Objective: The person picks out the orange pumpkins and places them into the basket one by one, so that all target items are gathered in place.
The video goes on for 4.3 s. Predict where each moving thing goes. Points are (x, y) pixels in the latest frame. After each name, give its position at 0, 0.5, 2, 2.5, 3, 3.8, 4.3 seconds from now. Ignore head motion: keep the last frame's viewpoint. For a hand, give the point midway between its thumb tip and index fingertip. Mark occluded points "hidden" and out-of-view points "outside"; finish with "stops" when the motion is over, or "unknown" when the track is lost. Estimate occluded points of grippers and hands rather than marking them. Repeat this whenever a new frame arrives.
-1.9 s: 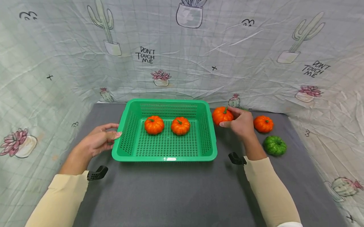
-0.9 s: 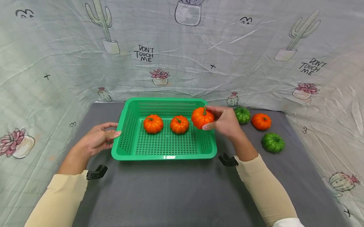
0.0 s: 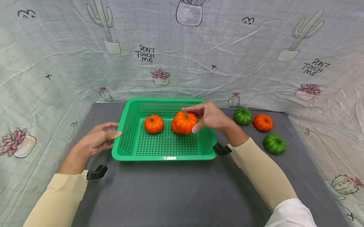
small orange pumpkin: (185, 122) (177, 125) (156, 136) (154, 138) (152, 140) (153, 144) (153, 144)
right hand: (186, 121) (177, 124) (155, 134) (153, 138) (151, 140) (152, 143) (152, 144)

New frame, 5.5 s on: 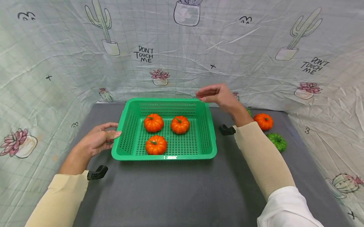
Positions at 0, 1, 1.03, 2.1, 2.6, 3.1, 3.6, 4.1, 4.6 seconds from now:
small orange pumpkin: (263, 122) (263, 122) (263, 122) (263, 122) (262, 121) (264, 120) (263, 120) (259, 121) (254, 122)
right hand: (198, 97) (255, 99) (256, 100) (266, 118) (263, 121) (265, 120) (264, 120) (259, 120) (255, 123)

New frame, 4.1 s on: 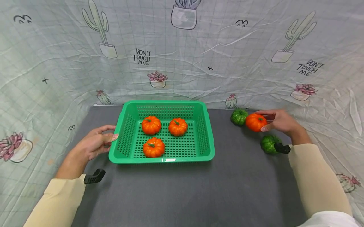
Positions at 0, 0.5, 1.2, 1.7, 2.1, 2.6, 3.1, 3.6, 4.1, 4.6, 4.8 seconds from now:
small orange pumpkin: (256, 122) (251, 124) (240, 128) (234, 131) (230, 133) (226, 135) (218, 136) (204, 139) (191, 142) (186, 144) (184, 145)
right hand: (257, 122) (252, 124) (242, 128) (236, 131) (232, 133) (228, 134) (220, 135) (206, 138) (193, 141) (186, 143) (183, 143)

